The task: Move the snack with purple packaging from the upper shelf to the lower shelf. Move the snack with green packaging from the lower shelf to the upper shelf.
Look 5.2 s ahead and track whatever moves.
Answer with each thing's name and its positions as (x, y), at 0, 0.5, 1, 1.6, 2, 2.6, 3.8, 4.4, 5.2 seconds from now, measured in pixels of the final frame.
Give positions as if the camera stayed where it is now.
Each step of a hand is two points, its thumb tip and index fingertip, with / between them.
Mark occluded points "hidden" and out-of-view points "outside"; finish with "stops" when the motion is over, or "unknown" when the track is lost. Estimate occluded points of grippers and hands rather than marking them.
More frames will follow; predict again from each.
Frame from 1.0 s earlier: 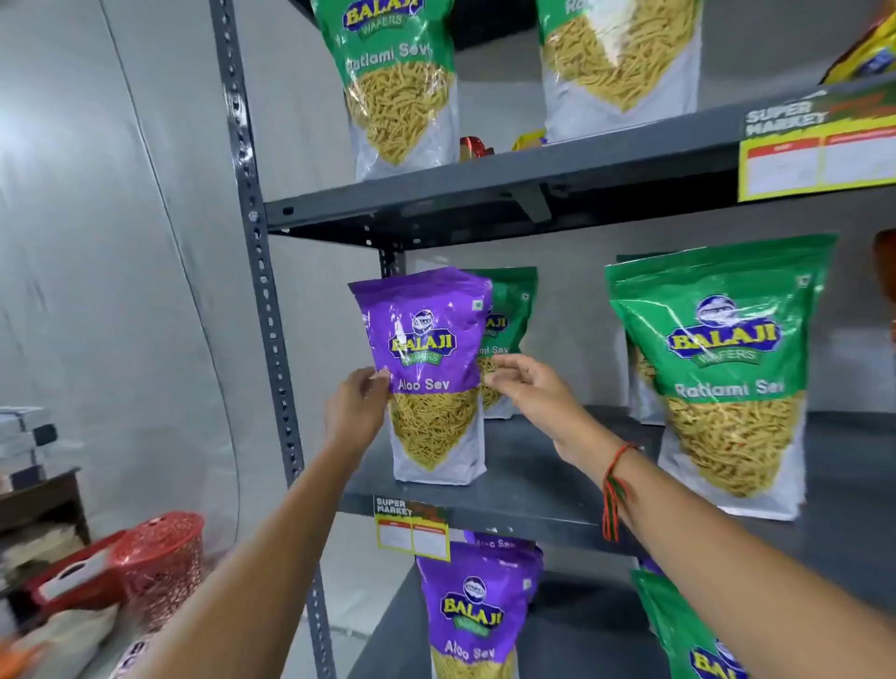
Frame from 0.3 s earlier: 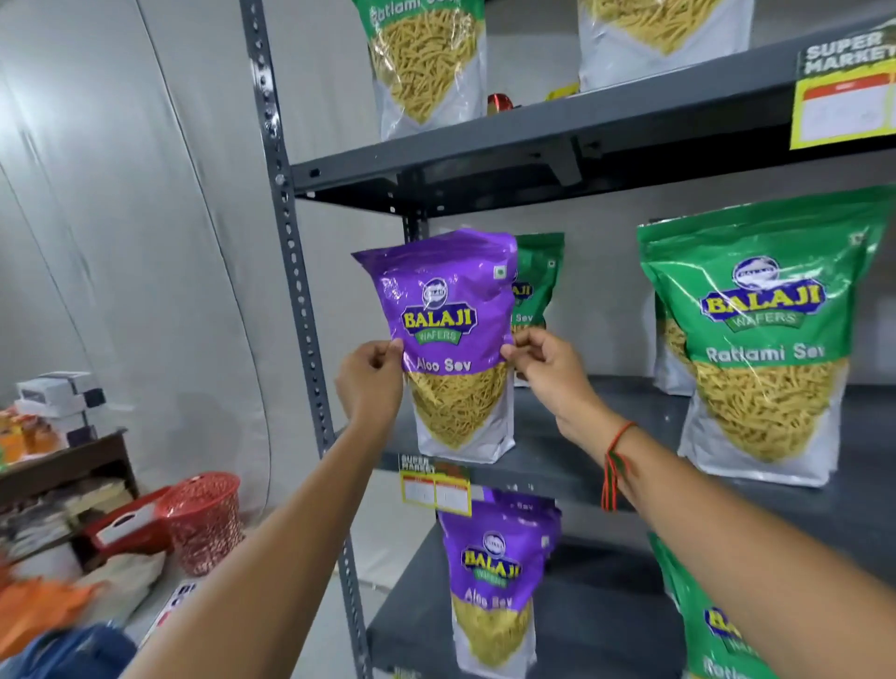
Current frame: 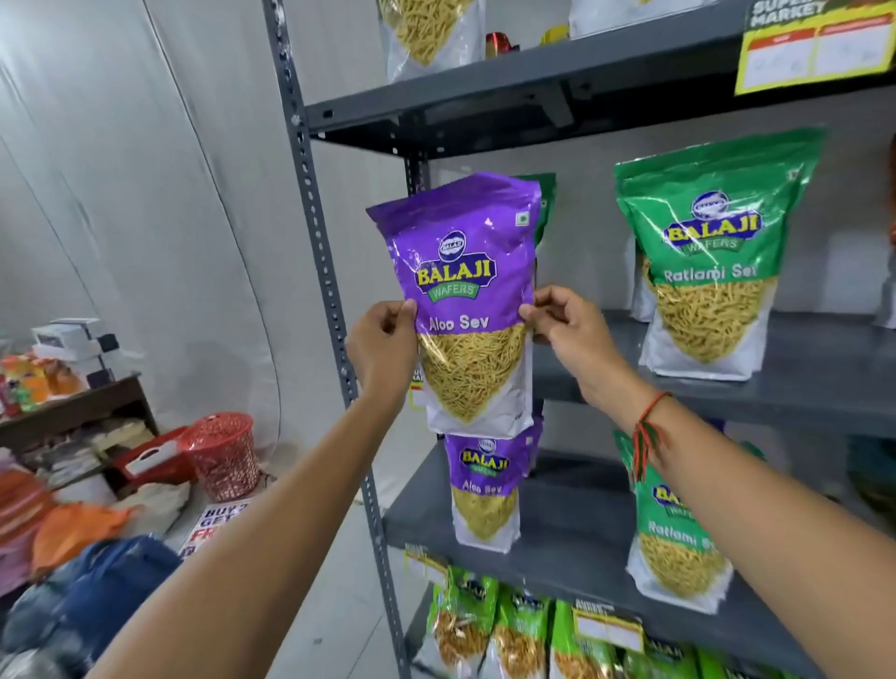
purple Balaji Aloo Sev packet: (466, 308) (533, 491) (552, 504) (557, 498) stops
green Balaji Ratlami Sev packet: (679, 521) (679, 521) (679, 521) (679, 521) (680, 527) (709, 579) (493, 277) (483, 275) (467, 269)
left hand: (407, 302)/(416, 313) (484, 491)/(491, 503) (515, 506)/(513, 508) (615, 534)/(608, 533) (650, 517)/(649, 540) (671, 569)/(663, 605) (455, 275)/(459, 280) (485, 352)/(460, 316) (457, 334)/(435, 314)
right hand: (519, 310)/(520, 310) (585, 479)/(583, 485) (595, 492)/(585, 492) (655, 517)/(660, 498) (734, 539)/(728, 537) (797, 600)/(788, 597) (535, 283)/(535, 278) (496, 353)/(509, 318) (521, 359)/(525, 331)

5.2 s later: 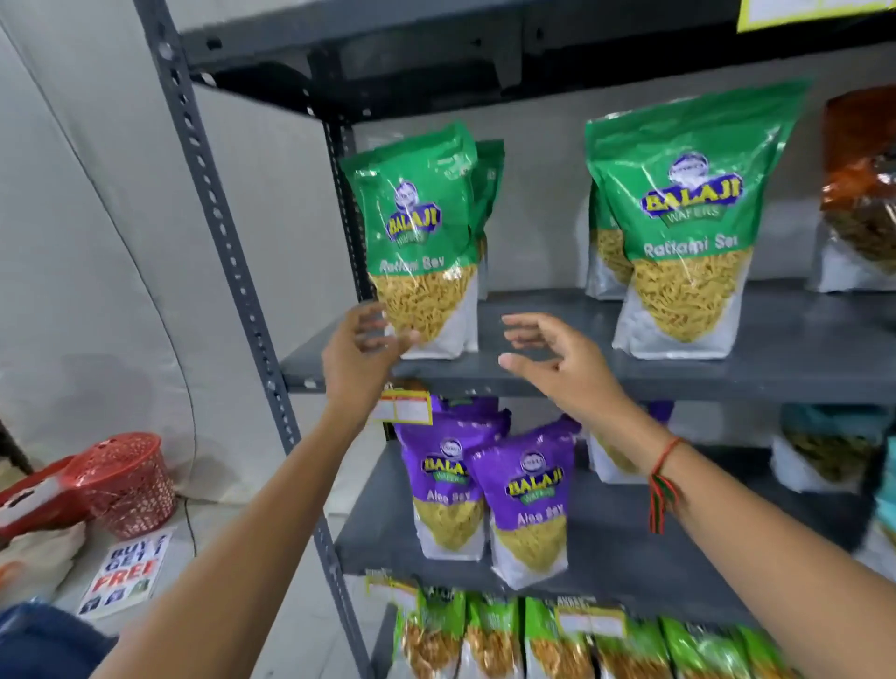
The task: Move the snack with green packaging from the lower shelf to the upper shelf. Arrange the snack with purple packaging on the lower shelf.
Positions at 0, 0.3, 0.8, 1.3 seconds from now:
purple Balaji Aloo Sev packet: (531, 504) (531, 504) (523, 507) (592, 506)
left hand: (418, 333)/(386, 309) (486, 485)/(469, 479) (542, 578)/(499, 555) (593, 577)/(568, 547)
right hand: (501, 359)/(502, 325) (578, 493)/(576, 465) (563, 576)/(562, 526) (629, 572)/(636, 539)

